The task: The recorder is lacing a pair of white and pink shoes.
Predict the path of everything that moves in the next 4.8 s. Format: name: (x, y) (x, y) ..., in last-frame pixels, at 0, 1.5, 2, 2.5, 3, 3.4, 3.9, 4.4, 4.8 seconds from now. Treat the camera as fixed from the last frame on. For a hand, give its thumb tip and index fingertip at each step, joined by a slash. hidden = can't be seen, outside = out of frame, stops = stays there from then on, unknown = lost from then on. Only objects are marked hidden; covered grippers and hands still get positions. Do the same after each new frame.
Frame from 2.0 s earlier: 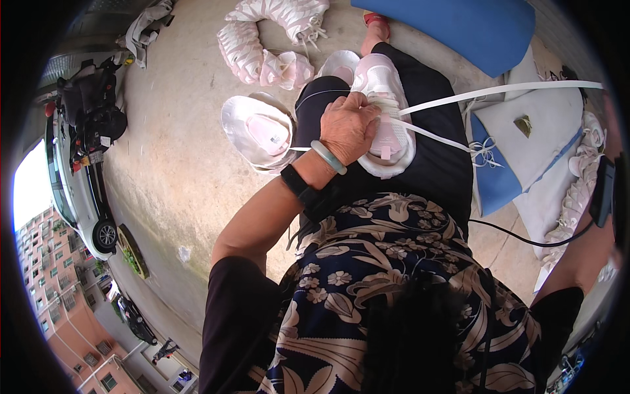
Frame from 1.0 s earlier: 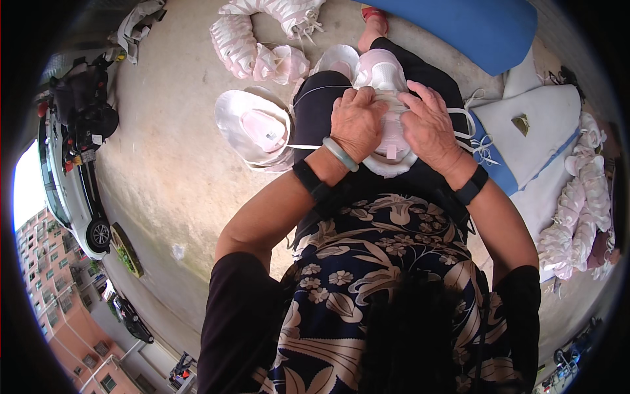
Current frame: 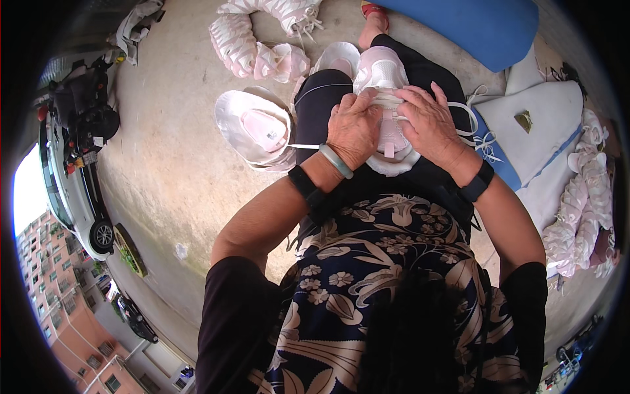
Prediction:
left hand: (371, 124)/(378, 112) (354, 119)/(361, 101) (275, 126)/(278, 122) (266, 153)/(269, 151) (183, 133)/(184, 138) (349, 129)/(348, 139) (361, 97)/(362, 108) (357, 106)/(358, 113) (357, 112)/(359, 117)
right hand: (407, 119)/(405, 112) (428, 108)/(428, 104) (438, 129)/(443, 128) (494, 135)/(490, 129) (562, 135)/(560, 129) (442, 133)/(436, 140) (419, 114)/(417, 114) (418, 111)/(417, 110) (413, 116)/(418, 111)

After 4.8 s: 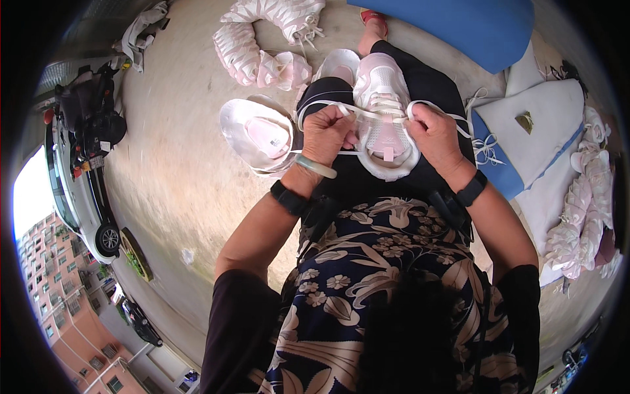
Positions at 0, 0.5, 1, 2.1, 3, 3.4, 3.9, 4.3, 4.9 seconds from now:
white shoelace: (383, 114) (386, 114) (387, 114) (371, 105) (369, 113) (381, 107) (369, 108) (384, 118) (388, 117)
left hand: (354, 118)/(356, 123) (362, 116)/(360, 123) (360, 118)/(358, 118) (368, 137)/(361, 112) (366, 136)/(365, 117) (363, 134)/(363, 117) (361, 129)/(366, 113) (363, 136)/(363, 116) (363, 113)/(358, 100)
right hand: (409, 121)/(414, 115) (421, 124)/(430, 125) (426, 130)/(434, 132) (376, 130)/(381, 125) (372, 126)/(373, 122) (407, 146)/(411, 149) (372, 124)/(374, 122) (461, 181)/(466, 183) (436, 137)/(434, 127)

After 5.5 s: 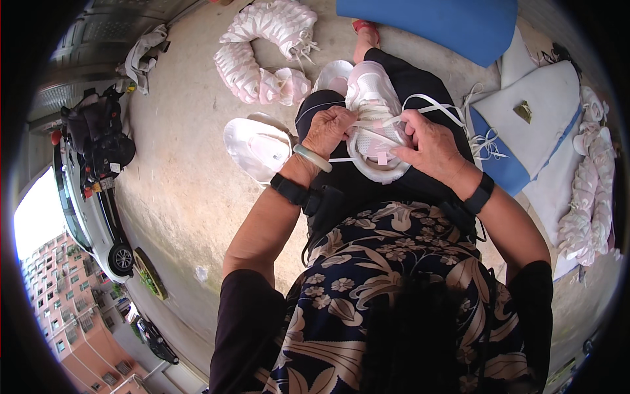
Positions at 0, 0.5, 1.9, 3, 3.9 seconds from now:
white shoelace: (378, 122) (397, 118) (379, 128) (376, 131) (382, 129)
left hand: (356, 113)/(358, 118) (386, 136)/(389, 127) (298, 160)/(295, 150) (296, 158)/(300, 152) (293, 169)/(292, 179)
right hand: (399, 151)/(403, 121) (402, 142)/(404, 118) (406, 130)/(409, 115) (461, 145)/(460, 136) (484, 137)/(484, 139)

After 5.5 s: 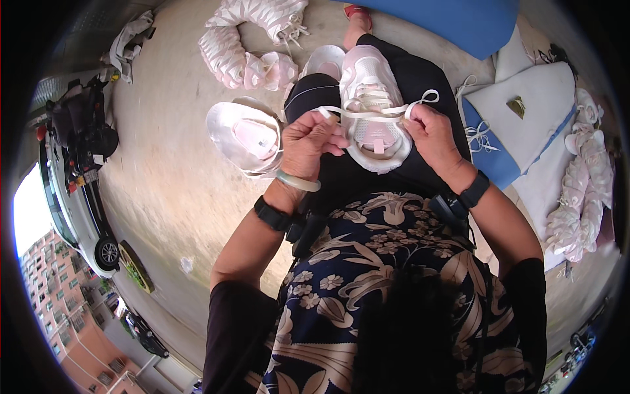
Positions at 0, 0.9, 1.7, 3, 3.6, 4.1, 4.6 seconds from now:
white shoelace: (375, 114) (372, 106) (366, 104) (369, 110) (378, 110) (384, 106) (386, 105)
left hand: (328, 116)/(333, 121) (344, 111)/(344, 119) (346, 114)/(346, 110) (340, 104)/(338, 111) (346, 116)/(337, 105) (383, 129)/(389, 126) (389, 124)/(392, 125)
right hand: (404, 119)/(410, 119) (378, 127)/(382, 135) (363, 122)/(357, 125) (388, 135)/(388, 142) (453, 146)/(454, 146) (402, 112)/(403, 119) (397, 113)/(399, 121)

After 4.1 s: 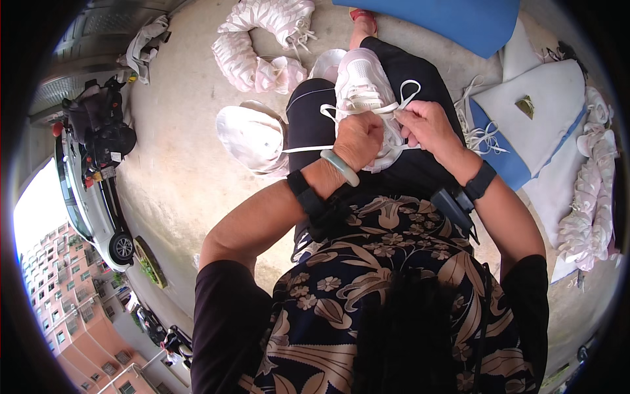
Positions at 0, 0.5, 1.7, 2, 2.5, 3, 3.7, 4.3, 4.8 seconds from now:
white shoelace: (382, 109) (384, 108) (370, 112) stops
white and pink shoe upper: (251, 137) (251, 137) (251, 137) (251, 137) (251, 137) (259, 136) (248, 128) (292, 107) (302, 112)
left hand: (379, 132)/(385, 128) (385, 127)/(388, 128) (333, 109)/(338, 107) (337, 106)/(347, 120) (286, 109)/(295, 119) (259, 155)/(250, 162) (227, 142)/(228, 151) (258, 125)/(251, 140) (312, 175)/(311, 154)
right hand: (398, 115)/(400, 121) (393, 115)/(395, 123) (406, 109)/(404, 109) (418, 111)/(412, 111) (413, 122)/(411, 105) (435, 112)/(431, 110) (392, 136)/(400, 131) (398, 123)/(402, 116) (393, 119)/(400, 117)

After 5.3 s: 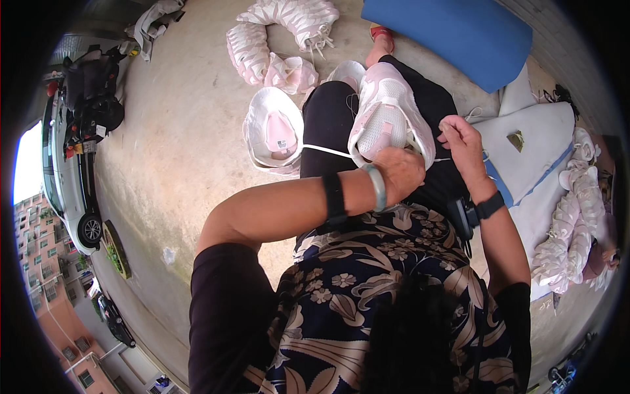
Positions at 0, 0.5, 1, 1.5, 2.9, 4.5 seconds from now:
white shoelace: hidden hidden hidden (455, 149) (495, 160) (432, 158)
left hand: (418, 180)/(409, 170) (413, 167)/(416, 147) (364, 155)/(370, 121) (354, 164)/(361, 125) (446, 177)/(458, 137) (393, 168)/(399, 162)
right hand: (439, 128)/(438, 127) (422, 135)/(426, 123) (410, 159)/(412, 137) (463, 146)/(462, 147) (470, 185)/(473, 168) (488, 148)/(482, 148)

